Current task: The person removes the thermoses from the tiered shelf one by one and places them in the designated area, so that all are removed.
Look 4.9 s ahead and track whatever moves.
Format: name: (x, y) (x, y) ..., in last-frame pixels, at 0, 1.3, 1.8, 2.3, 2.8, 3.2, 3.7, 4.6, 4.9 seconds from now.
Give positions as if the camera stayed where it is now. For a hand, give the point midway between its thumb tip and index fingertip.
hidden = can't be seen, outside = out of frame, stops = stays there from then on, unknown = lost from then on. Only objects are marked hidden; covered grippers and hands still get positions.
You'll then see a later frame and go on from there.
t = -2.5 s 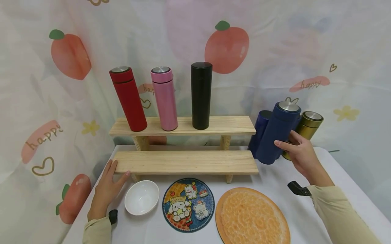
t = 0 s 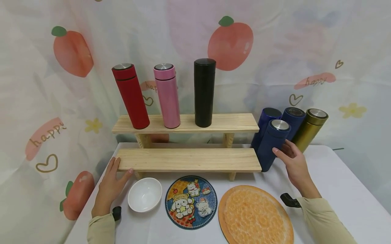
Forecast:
navy thermos with silver top: (272, 145) (268, 136) stops
right hand: (284, 142) (308, 106) (277, 101) (251, 101) (236, 100) (225, 96) (216, 93) (212, 96) (217, 99)

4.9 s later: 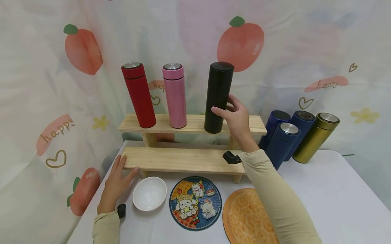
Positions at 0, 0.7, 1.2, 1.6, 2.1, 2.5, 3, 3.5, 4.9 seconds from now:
black thermos: (218, 98) (231, 114) (238, 125) (247, 132) (263, 132) (280, 130) (307, 129) (324, 131) (311, 141)
right hand: (224, 100) (238, 118) (246, 129) (253, 135) (268, 137) (283, 136) (310, 134) (325, 135) (316, 143)

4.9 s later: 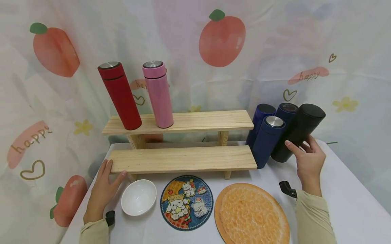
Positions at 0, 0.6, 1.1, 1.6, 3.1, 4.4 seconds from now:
black thermos: (296, 133) (290, 138) (287, 140) stops
right hand: (301, 135) (296, 139) (293, 141) (292, 141) (318, 126) (262, 129)

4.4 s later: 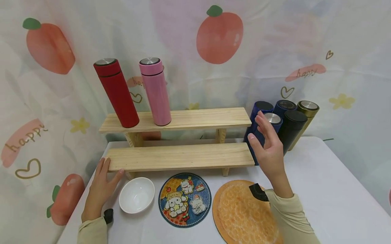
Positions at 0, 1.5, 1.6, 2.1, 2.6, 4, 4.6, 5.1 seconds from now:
pink thermos: (156, 91) (156, 91) (156, 91) (157, 91) (157, 91) (165, 97) (178, 105) (194, 118)
right hand: (260, 127) (186, 112) (182, 110) (171, 102) (165, 93) (169, 98) (184, 108) (200, 121)

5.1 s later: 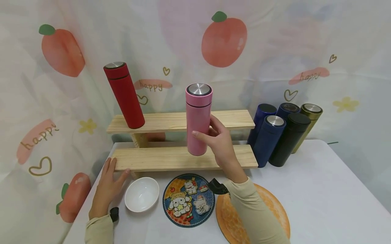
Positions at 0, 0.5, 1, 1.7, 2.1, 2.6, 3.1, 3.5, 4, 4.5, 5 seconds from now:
pink thermos: (198, 119) (213, 127) (227, 129) (260, 124) (278, 122) (309, 121) (338, 126) (335, 131) (324, 135) (317, 136) (315, 137)
right hand: (205, 122) (218, 129) (233, 131) (262, 128) (280, 125) (309, 125) (336, 129) (333, 133) (324, 136) (318, 139) (316, 139)

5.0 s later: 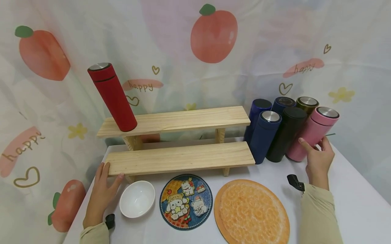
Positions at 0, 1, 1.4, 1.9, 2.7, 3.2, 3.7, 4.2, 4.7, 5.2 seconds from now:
pink thermos: (311, 134) (308, 135) (309, 136) (303, 140) stops
right hand: (313, 133) (311, 135) (315, 134) (339, 125) (298, 114) (264, 121) (238, 128) (210, 138) (186, 138) (168, 128)

